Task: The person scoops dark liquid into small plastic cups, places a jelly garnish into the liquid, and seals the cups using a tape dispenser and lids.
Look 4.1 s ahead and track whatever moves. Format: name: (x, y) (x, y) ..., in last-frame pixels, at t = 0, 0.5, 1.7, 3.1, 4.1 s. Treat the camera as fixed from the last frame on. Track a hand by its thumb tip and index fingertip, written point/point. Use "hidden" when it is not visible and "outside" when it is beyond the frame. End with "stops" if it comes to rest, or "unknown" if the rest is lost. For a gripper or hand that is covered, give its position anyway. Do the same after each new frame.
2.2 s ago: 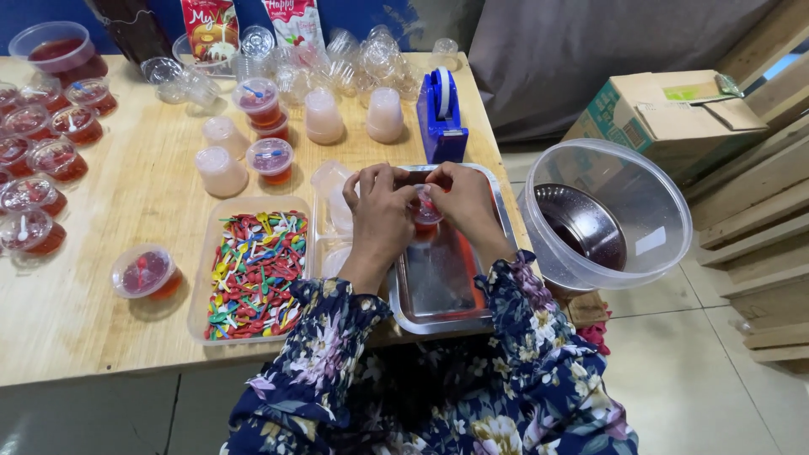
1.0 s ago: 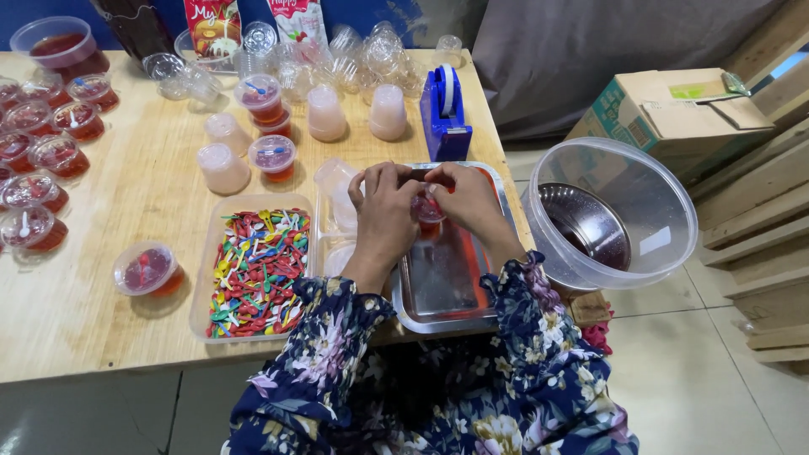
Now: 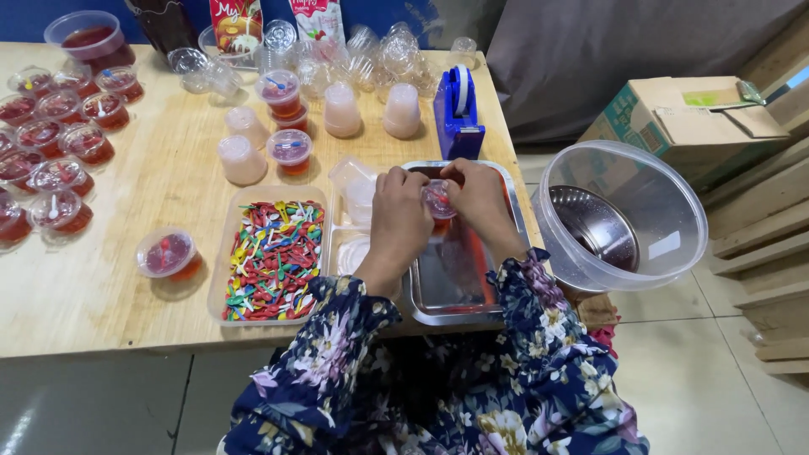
filled lidded cup with red mini spoon: (440, 202) (437, 202) (174, 182) hidden (174, 213)
small clear plastic cup: (240, 157) (240, 157) hidden (218, 152) (191, 92)
left hand: (416, 198)/(426, 183) (432, 220)/(413, 192) (109, 139)/(134, 155) (185, 108)/(205, 134) (175, 82)/(181, 73)
right hand: (446, 183)/(442, 175) (443, 186)/(440, 179) (191, 159)/(175, 152) (245, 135)/(232, 125) (249, 104)/(208, 83)

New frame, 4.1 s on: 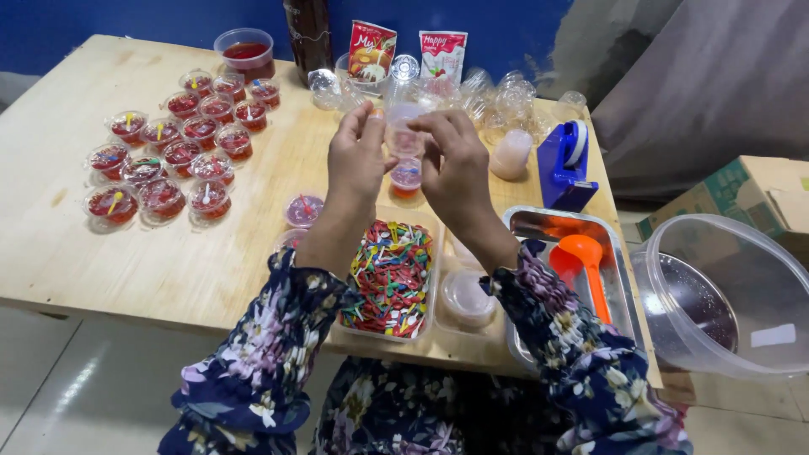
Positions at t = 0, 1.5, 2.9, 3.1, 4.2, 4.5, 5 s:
small clear plastic cup: (404, 130) (566, 265) (573, 263) stops
orange plastic ladle: (593, 273) (768, 255) (688, 274) stops
left hand: (382, 117)/(373, 106) (591, 280)/(554, 237) (594, 286)/(570, 239) stops
right hand: (431, 142)/(410, 122) (763, 249)/(759, 239) (684, 275)/(684, 273) (677, 280)/(679, 285) (667, 290)/(667, 290) (683, 277)/(691, 276) (669, 287)/(671, 291)

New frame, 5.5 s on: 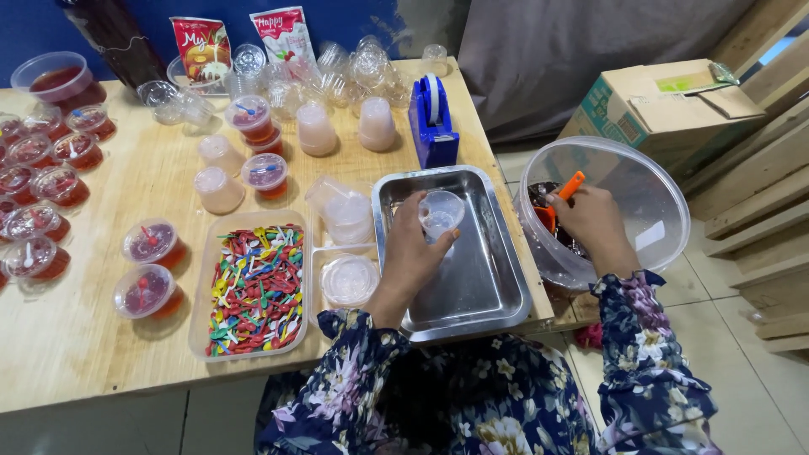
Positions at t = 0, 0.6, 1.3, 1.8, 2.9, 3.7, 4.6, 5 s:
orange plastic ladle: (560, 200) (628, 176) (522, 188) (586, 168) (616, 189) (510, 197) (567, 203) (569, 203)
right hand: (553, 200)/(556, 197) (639, 160)/(626, 170) (518, 174)/(520, 175) (587, 168)/(591, 160) (636, 175)/(618, 180) (513, 187)/(517, 185) (571, 197)/(569, 198) (574, 197)/(572, 201)

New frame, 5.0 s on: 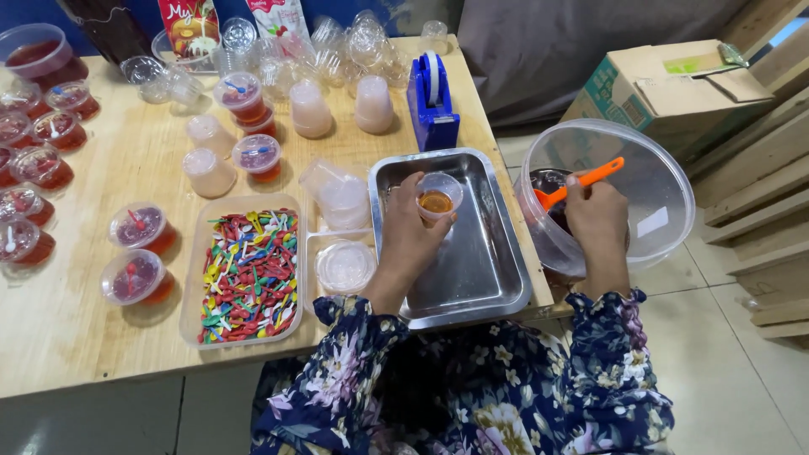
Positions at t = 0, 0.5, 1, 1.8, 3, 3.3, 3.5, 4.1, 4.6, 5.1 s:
orange plastic ladle: (571, 187) (617, 179) (585, 168) (565, 170) (617, 184) (626, 169) (586, 166) (488, 198) (604, 175) (567, 200)
right hand: (577, 181)/(574, 185) (640, 171)/(630, 171) (606, 154)/(599, 158) (570, 174)/(573, 172) (641, 170)/(635, 177) (652, 152)/(643, 159) (606, 152)/(599, 156) (491, 203)/(493, 200) (618, 171)/(613, 171) (562, 203)/(562, 204)

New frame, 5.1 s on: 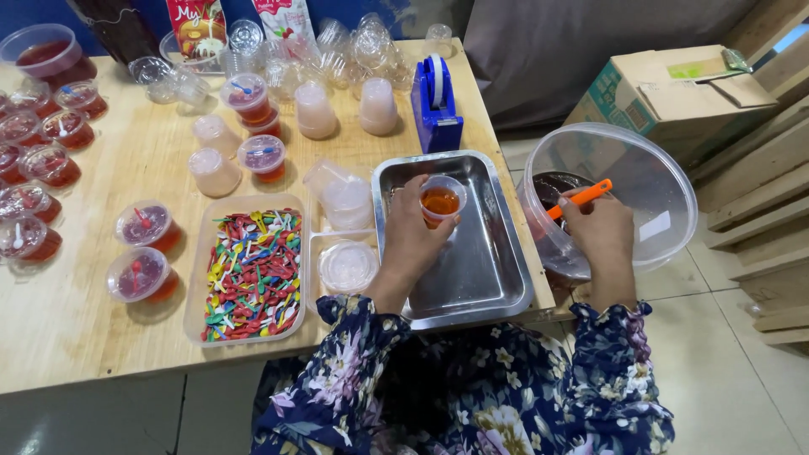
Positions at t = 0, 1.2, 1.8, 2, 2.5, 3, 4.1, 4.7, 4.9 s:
orange plastic ladle: (569, 202) (567, 165) (523, 178) (512, 182) (499, 193) (480, 229) (464, 236) stops
left hand: (456, 218)/(426, 177) (457, 217)/(427, 175) (459, 219)/(427, 176) (459, 218)/(427, 176) (458, 225)/(427, 179) (454, 227)/(425, 181) (314, 274)/(308, 252) (337, 291)/(308, 259) (341, 292)/(310, 263)
right hand: (564, 204)/(564, 206) (588, 151)/(580, 155) (531, 166)/(533, 166) (519, 175)/(524, 173) (493, 201)/(496, 198) (478, 248)/(480, 230) (385, 272)/(375, 258) (348, 265)/(344, 250) (343, 267)/(339, 249)

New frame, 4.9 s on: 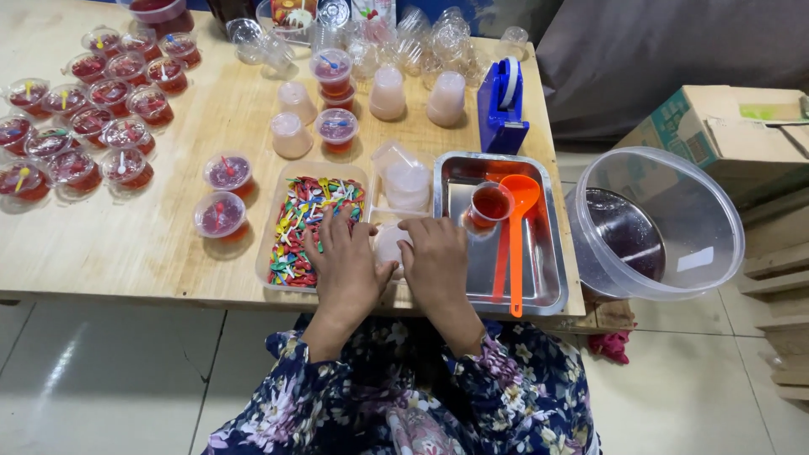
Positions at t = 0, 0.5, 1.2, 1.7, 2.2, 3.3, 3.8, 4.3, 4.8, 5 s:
clear round plastic lid: (391, 244) (396, 247) (495, 198) (490, 199) (491, 198) (489, 197) stops
left hand: (394, 265)/(371, 234) (394, 257)/(381, 248) (474, 190)/(467, 175) (486, 198)/(477, 180) (482, 193)/(476, 168) (481, 196)/(465, 163) (480, 189)/(466, 151) (485, 198)/(468, 163) (480, 193)/(463, 154) (477, 191)/(463, 151)
right hand: (400, 243)/(400, 226) (406, 252)/(405, 244) (514, 196)/(515, 188) (508, 197)/(513, 192) (507, 199)/(511, 198) (508, 197)/(515, 199) (499, 202)/(503, 205) (504, 188)/(509, 189) (500, 200)/(508, 205) (498, 201)/(505, 205)

